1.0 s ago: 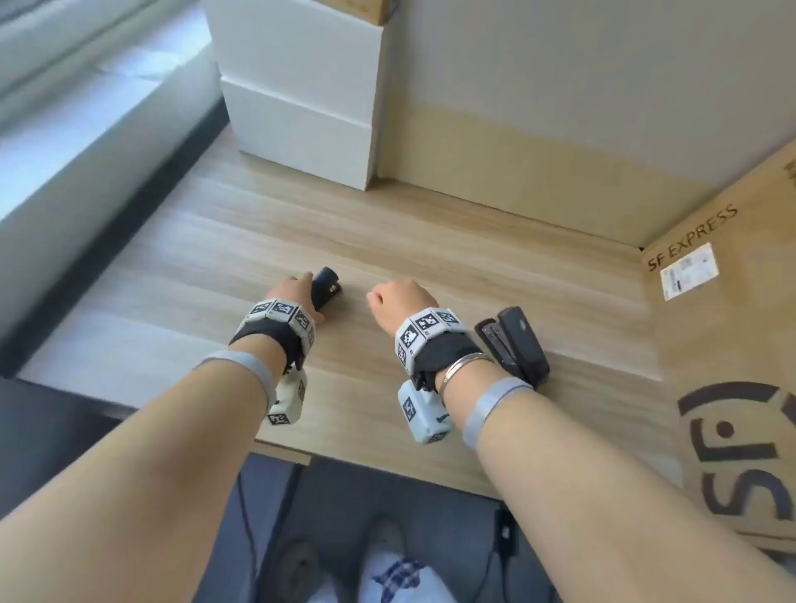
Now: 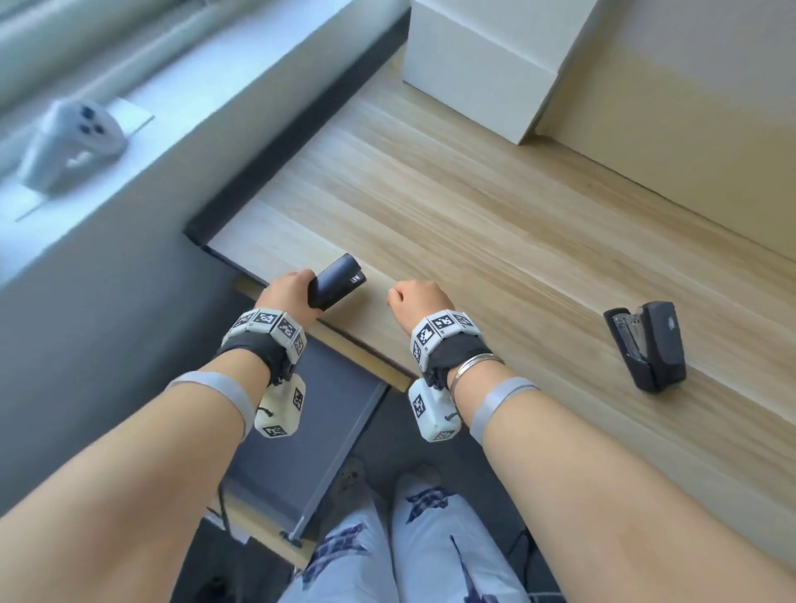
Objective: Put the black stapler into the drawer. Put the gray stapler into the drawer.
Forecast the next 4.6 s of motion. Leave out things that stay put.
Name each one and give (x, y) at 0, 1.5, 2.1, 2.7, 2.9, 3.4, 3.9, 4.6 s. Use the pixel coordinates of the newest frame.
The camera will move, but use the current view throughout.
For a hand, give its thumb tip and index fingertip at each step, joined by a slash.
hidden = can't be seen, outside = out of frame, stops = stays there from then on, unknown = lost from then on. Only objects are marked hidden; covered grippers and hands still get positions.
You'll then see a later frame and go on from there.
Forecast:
black stapler: (333, 283) (263, 377) hidden hidden hidden hidden hidden hidden
gray stapler: (649, 347) (649, 347) (649, 347) (649, 347) (649, 347) (629, 304) (611, 306) (451, 293)
left hand: (315, 310)/(309, 295) (256, 405)/(246, 389) (310, 369)/(317, 361) (592, 351)/(599, 316) (679, 357)/(695, 324) (628, 334)/(634, 328) (594, 331)/(586, 308) (444, 322)/(427, 298)
right hand: (400, 288)/(395, 303) (322, 376)/(325, 391) (364, 357)/(358, 372) (645, 384)/(630, 399) (696, 412)/(672, 420) (691, 399)/(667, 406) (665, 381)/(644, 390) (499, 347)/(484, 356)

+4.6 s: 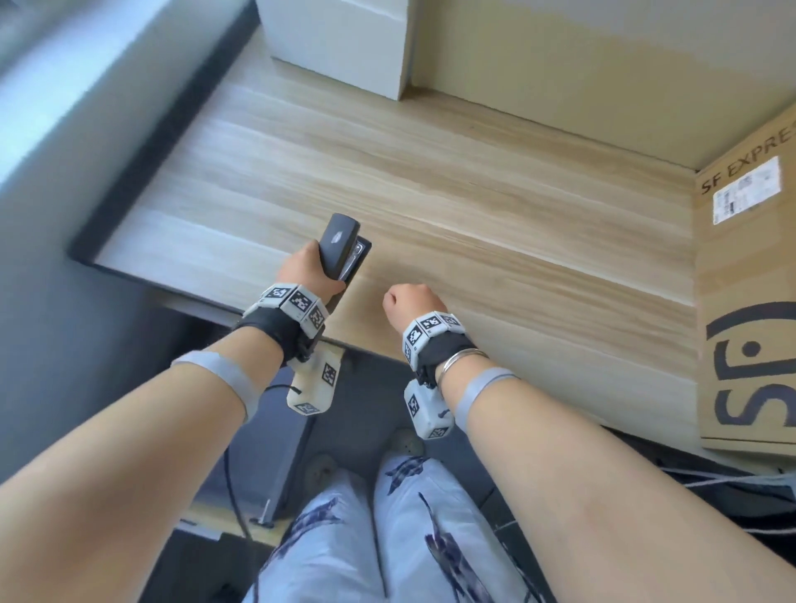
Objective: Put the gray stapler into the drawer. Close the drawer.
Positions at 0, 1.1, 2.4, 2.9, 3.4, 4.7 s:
gray stapler: (340, 254) (222, 383) (221, 402) (221, 402) (221, 402) hidden
gray drawer with wooden front: (261, 458) (261, 458) (231, 433) (237, 424) (255, 390) (263, 341)
left hand: (340, 283)/(322, 264) (227, 407)/(212, 399) (160, 484)/(151, 490) (171, 528)/(159, 538) (191, 460)/(185, 465) (261, 361)/(258, 333)
right hand: (397, 294)/(391, 307) (275, 377)/(276, 393) (256, 380)/(260, 398) (249, 382)/(257, 399) (265, 314)/(273, 328) (319, 291)/(321, 289)

